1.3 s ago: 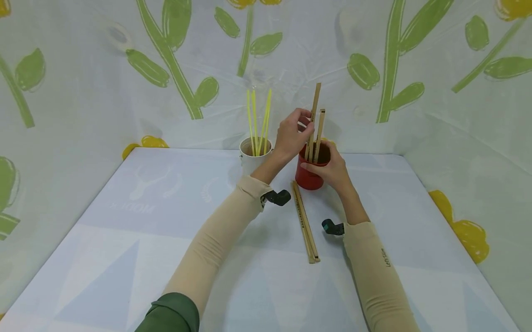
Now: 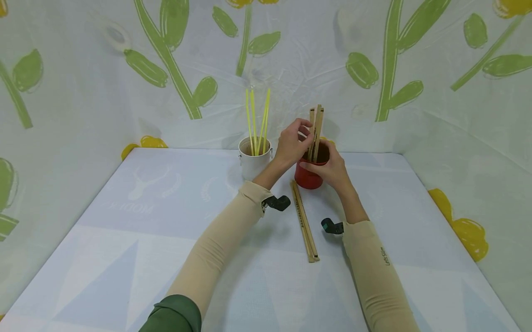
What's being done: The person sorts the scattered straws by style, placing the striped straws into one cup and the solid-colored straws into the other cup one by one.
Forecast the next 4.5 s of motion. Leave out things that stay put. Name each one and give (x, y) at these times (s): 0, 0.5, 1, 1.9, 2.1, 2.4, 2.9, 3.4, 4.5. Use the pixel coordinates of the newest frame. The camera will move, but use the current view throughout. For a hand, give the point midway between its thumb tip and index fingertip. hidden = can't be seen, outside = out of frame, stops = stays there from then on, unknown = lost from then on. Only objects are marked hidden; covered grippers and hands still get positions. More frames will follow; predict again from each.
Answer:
left hand: (311, 130) (308, 130) (303, 137) (295, 161) (293, 163) (293, 167) (296, 178) (299, 185) (301, 201)

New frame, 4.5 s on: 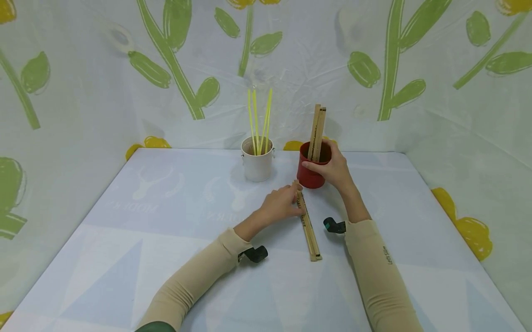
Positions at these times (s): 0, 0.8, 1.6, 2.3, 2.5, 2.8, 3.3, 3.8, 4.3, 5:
brown paper-wrapped straw: (304, 221) (294, 220) (283, 218) (281, 217) (280, 217) (278, 216) (277, 213) (280, 206) (287, 191) (301, 162)
left hand: (303, 201) (298, 199) (289, 206) (287, 203) (286, 202) (285, 200) (284, 196) (287, 190) (291, 180) (299, 159)

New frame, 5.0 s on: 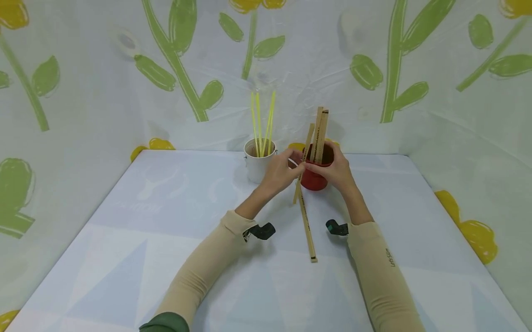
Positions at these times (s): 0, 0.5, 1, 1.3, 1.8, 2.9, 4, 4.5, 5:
brown paper-wrapped straw: (303, 164) (305, 139) (308, 117) (313, 117) (315, 121) (318, 137) (314, 145) stops
left hand: (302, 161) (304, 137) (307, 116) (312, 116) (314, 119) (317, 134) (310, 142) (304, 156) (301, 171)

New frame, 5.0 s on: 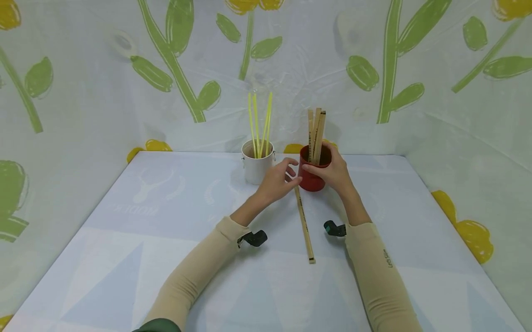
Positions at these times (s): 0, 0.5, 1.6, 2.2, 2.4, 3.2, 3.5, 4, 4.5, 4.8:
brown paper-wrapped straw: (304, 223) (304, 223) (304, 223) (304, 223) (304, 222) (303, 223) (301, 223) (292, 222) (289, 221) (288, 221)
left hand: (298, 171) (298, 180) (301, 205) (305, 212) (306, 213) (306, 218) (304, 216) (299, 211) stops

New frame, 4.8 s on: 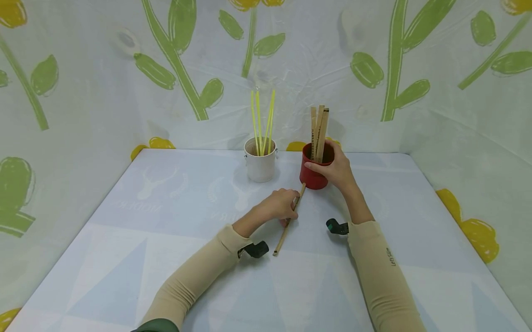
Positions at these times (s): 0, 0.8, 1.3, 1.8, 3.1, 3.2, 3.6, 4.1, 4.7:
brown paper-wrapped straw: (290, 219) (288, 218) (287, 215) (287, 205) (300, 170) (303, 163) (305, 152) (312, 125) (318, 109)
left hand: (298, 209) (297, 206) (295, 201) (294, 192) (301, 164) (302, 161) (305, 149) (312, 123) (316, 112)

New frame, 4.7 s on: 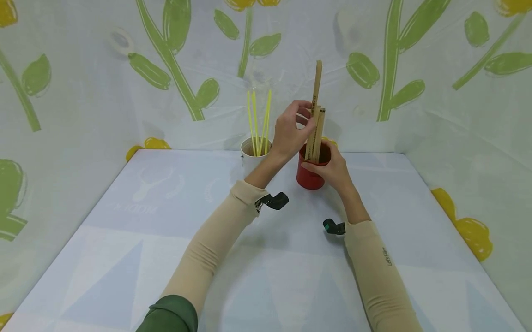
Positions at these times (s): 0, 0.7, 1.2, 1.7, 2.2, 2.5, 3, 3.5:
brown paper-wrapped straw: (314, 110) (312, 123) (311, 130) (313, 132) (311, 135) (311, 139) (305, 144) (305, 144)
left hand: (312, 112) (312, 121) (309, 127) (310, 130) (308, 133) (309, 135) (302, 140) unknown

